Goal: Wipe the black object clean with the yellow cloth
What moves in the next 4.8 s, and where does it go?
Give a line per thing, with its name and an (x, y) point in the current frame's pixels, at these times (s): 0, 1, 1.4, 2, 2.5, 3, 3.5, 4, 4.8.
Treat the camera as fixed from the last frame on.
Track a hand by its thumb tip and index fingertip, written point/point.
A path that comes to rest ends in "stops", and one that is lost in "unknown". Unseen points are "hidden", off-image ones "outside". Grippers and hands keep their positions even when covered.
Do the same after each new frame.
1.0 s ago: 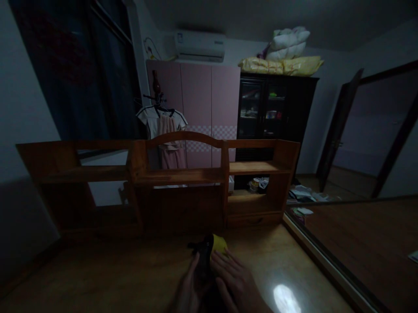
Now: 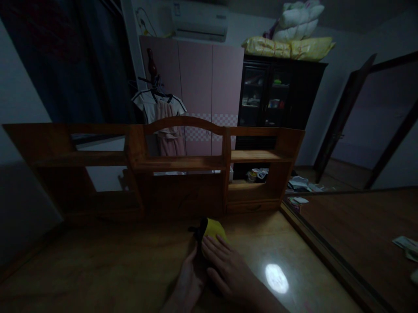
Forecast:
yellow cloth with dark backing: (214, 231) (219, 225) (223, 227) (221, 226) (222, 229) (221, 227) (219, 227) (219, 228) (216, 226)
glossy black rounded object: (201, 254) (206, 249) (208, 247) (207, 244) (208, 246) (207, 247) (207, 251) (208, 254) (205, 257)
right hand: (212, 272)/(204, 245) (214, 258)/(211, 233) (219, 254)/(217, 235) (217, 255)/(215, 233) (220, 253)/(214, 237) (218, 256)/(216, 231) (219, 256)/(213, 235) (220, 254)/(215, 235) (218, 262)/(213, 237)

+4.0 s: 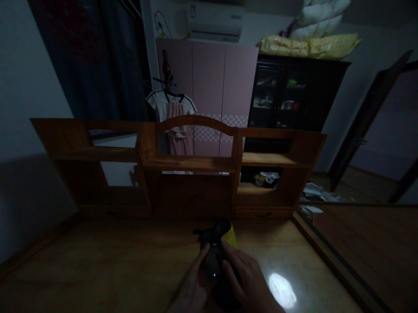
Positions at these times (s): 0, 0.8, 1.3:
right hand: (228, 266)/(223, 243) (225, 275)/(220, 245) (222, 271)/(212, 251)

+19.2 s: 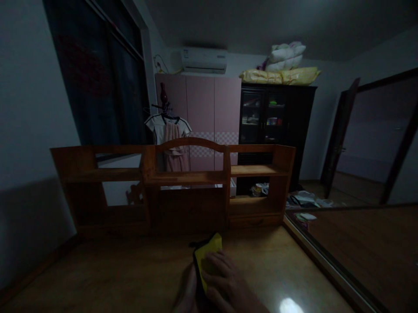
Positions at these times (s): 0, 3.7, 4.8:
yellow cloth with dark backing: (208, 255) (238, 249) (238, 261)
right hand: (212, 292)/(204, 277) (232, 248)/(228, 254) (234, 246)/(219, 249)

